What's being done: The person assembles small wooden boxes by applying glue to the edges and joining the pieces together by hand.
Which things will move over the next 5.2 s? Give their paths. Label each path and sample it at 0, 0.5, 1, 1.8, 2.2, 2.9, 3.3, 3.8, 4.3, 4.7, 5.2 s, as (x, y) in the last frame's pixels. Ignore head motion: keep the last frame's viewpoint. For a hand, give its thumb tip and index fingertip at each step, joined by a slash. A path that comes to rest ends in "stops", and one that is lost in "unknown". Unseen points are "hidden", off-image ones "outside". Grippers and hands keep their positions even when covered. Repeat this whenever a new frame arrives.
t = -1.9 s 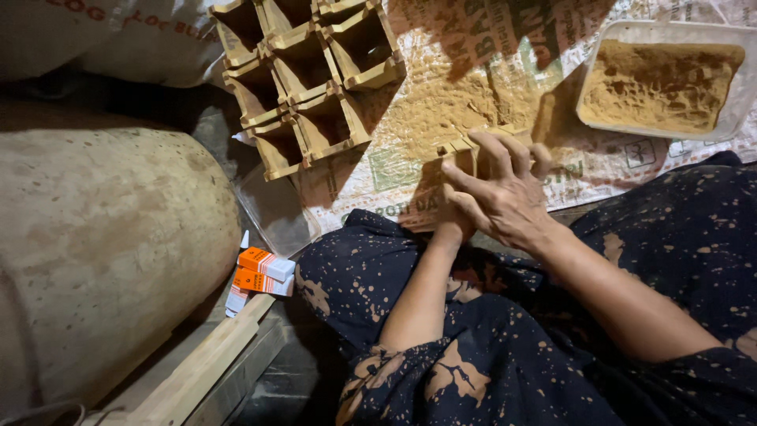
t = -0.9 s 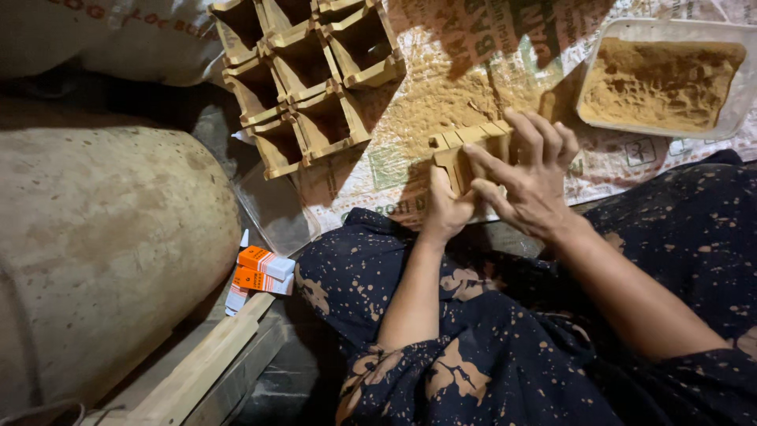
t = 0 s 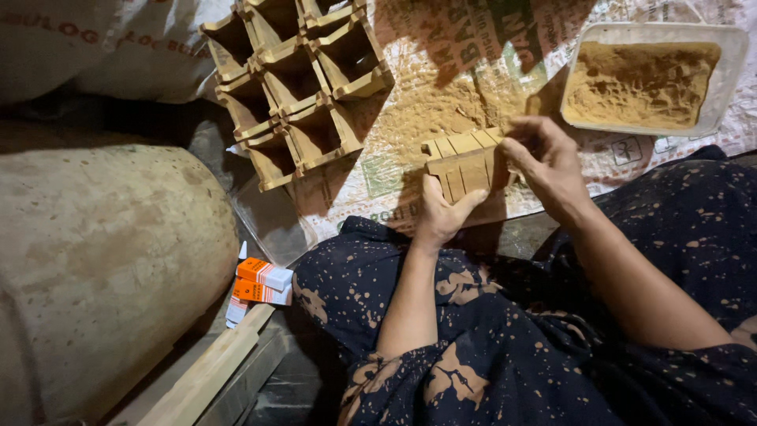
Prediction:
left hand: (490, 194)/(463, 172) (487, 201)/(462, 182) (483, 196)/(453, 180) (490, 194)/(460, 178) (488, 198)/(462, 180) (485, 198)/(460, 183) (480, 200)/(458, 181) (488, 196)/(455, 188) (484, 194)/(459, 180) (488, 197)/(465, 173) (482, 190)/(459, 176)
right hand: (503, 143)/(511, 121) (495, 156)/(503, 124) (527, 152)/(524, 119) (509, 148)/(510, 150) (485, 158)/(500, 139) (477, 163)/(491, 139) (480, 168)/(498, 133) (623, 97)/(616, 94) (528, 124)/(527, 132) (464, 154)/(471, 152) (555, 83)/(553, 93)

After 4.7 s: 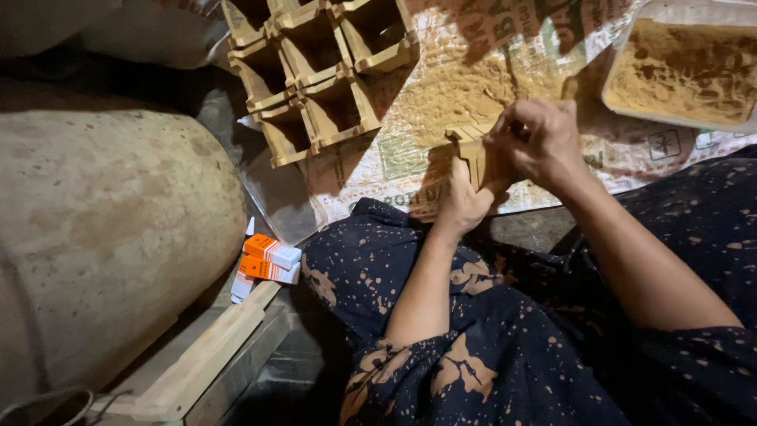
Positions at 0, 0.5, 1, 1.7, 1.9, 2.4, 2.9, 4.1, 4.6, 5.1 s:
small grooved wooden box: (487, 156) (496, 151) (496, 159) (493, 150) (493, 150) (495, 151) (495, 149) (473, 163) (484, 164) (498, 161)
small white glue bottle: hidden hidden hidden hidden hidden hidden hidden outside (678, 182) (511, 173)
left hand: (512, 186)/(489, 159) (505, 178)/(481, 162) (434, 160)/(433, 161) (452, 160)/(466, 127) (455, 168)/(465, 133) (448, 168)/(458, 134) (459, 162)/(463, 143) (431, 187)/(423, 160) (432, 181)/(441, 156) (466, 181)/(466, 163)
right hand: (490, 139)/(498, 137) (596, 66)/(592, 76) (653, 79)/(659, 73) (467, 175)/(469, 144) (468, 181)/(461, 145) (473, 182)/(472, 152) (476, 176)/(467, 153) outside outside (520, 188)/(524, 170)

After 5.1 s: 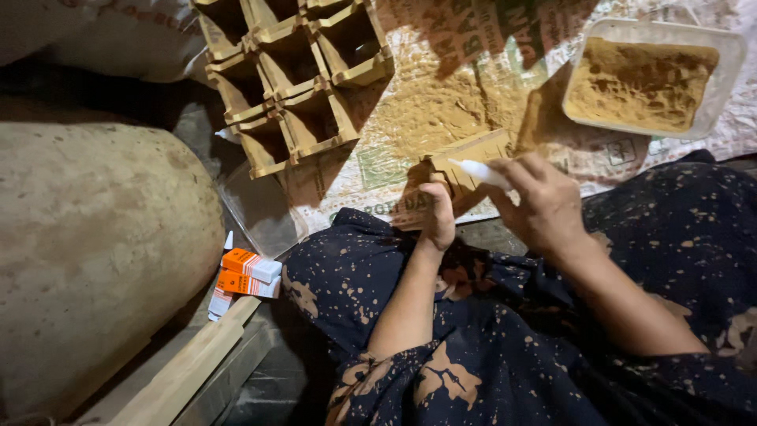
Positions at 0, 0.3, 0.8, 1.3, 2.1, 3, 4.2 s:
small white glue bottle: (483, 173) (467, 176) (460, 180) (459, 181) (474, 173) (498, 165) (583, 131)
right hand: (491, 186)/(494, 168) (478, 179)/(475, 174) (465, 184)/(468, 178) (467, 181)/(467, 179) (485, 176)/(480, 173) (503, 169)/(506, 167) (578, 141)/(597, 137)

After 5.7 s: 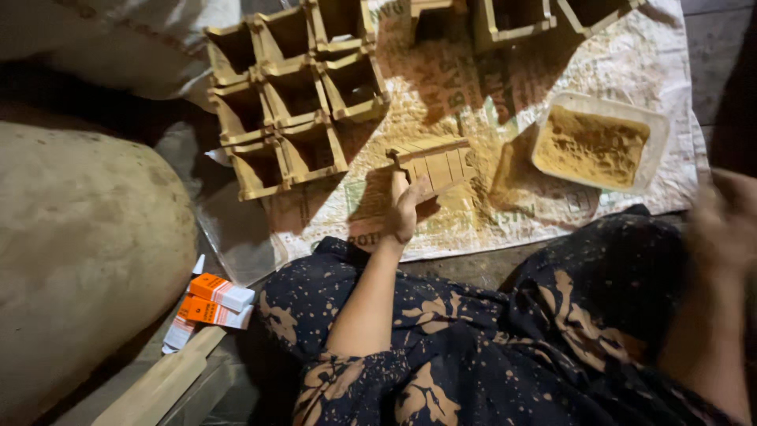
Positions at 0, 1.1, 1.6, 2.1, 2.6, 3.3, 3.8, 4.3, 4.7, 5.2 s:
small grooved wooden box: (433, 168) (441, 171) (445, 174) (447, 175) (446, 174) (440, 168) (440, 170) (445, 173) (444, 173) (452, 177)
left hand: (423, 179)/(415, 164) (424, 179)/(423, 163) (425, 178)/(424, 160) (426, 176)/(426, 156) (427, 174)/(424, 155) (411, 170)/(423, 179) (416, 172)/(415, 151) (431, 176)/(423, 158) (418, 178)/(418, 156) (410, 174)/(424, 161)
right hand: (702, 176)/(705, 175) (467, 192)/(480, 176) (470, 193)/(484, 180) (468, 197)/(484, 182) (461, 208)/(485, 175) (559, 153)/(564, 151) (459, 185)/(483, 165) (457, 191)/(488, 166) (466, 194)/(477, 174) (445, 206)/(485, 159)

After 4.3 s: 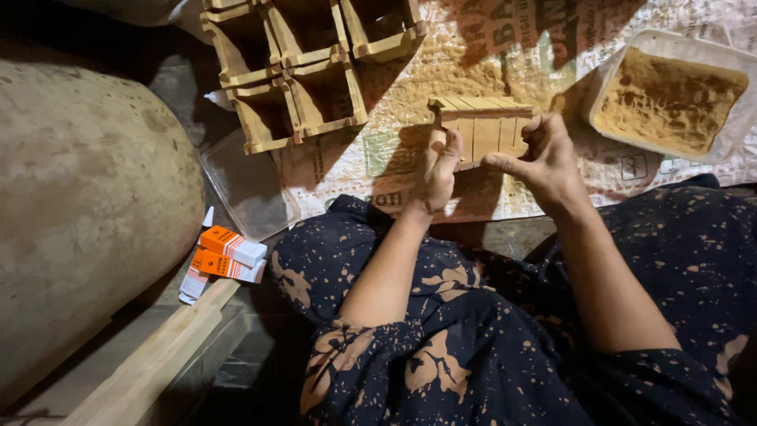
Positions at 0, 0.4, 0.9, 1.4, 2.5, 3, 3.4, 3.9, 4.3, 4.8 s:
left hand: (465, 133)/(455, 109) (450, 135)/(449, 107) (438, 128)/(455, 113) (440, 126)/(450, 147) (434, 121)/(443, 110) (433, 116)/(444, 111) (434, 125)/(460, 143) (435, 124)/(453, 135) (458, 129)/(477, 140) (460, 129)/(471, 125)
right hand: (495, 154)/(536, 124) (507, 159)/(522, 135) (479, 170)/(534, 116) (625, 118)/(633, 108) (450, 174)/(450, 153) (449, 179)/(451, 153) (641, 98)/(643, 90) (554, 132)/(551, 134) (466, 168)/(483, 155) (465, 165)/(479, 153)

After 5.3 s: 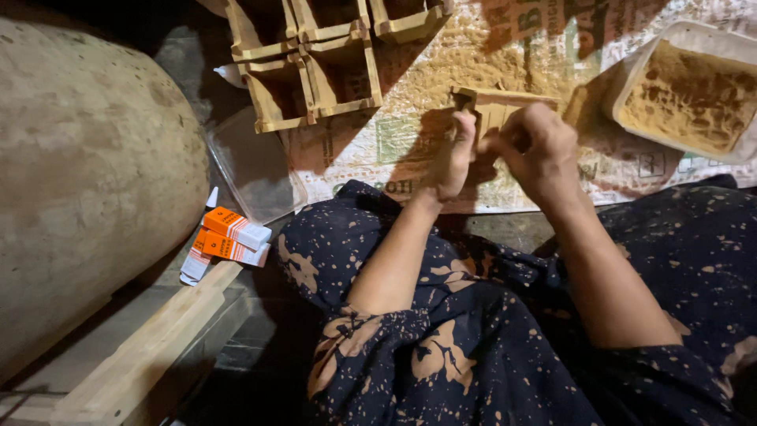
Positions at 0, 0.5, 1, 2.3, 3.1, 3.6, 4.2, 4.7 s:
left hand: (466, 110)/(480, 100) (455, 112)/(457, 133) (449, 113)/(465, 108) (456, 112)/(474, 128) (466, 112)/(458, 135) (479, 122)/(475, 144) (477, 117)/(472, 140) (466, 110)/(462, 134)
right hand: (486, 139)/(502, 134) (646, 120)/(657, 113) (560, 145)/(562, 142) (639, 98)/(643, 100) (517, 149)/(528, 147) (501, 158)/(535, 135) (492, 153)/(538, 128) (657, 79)/(659, 80)

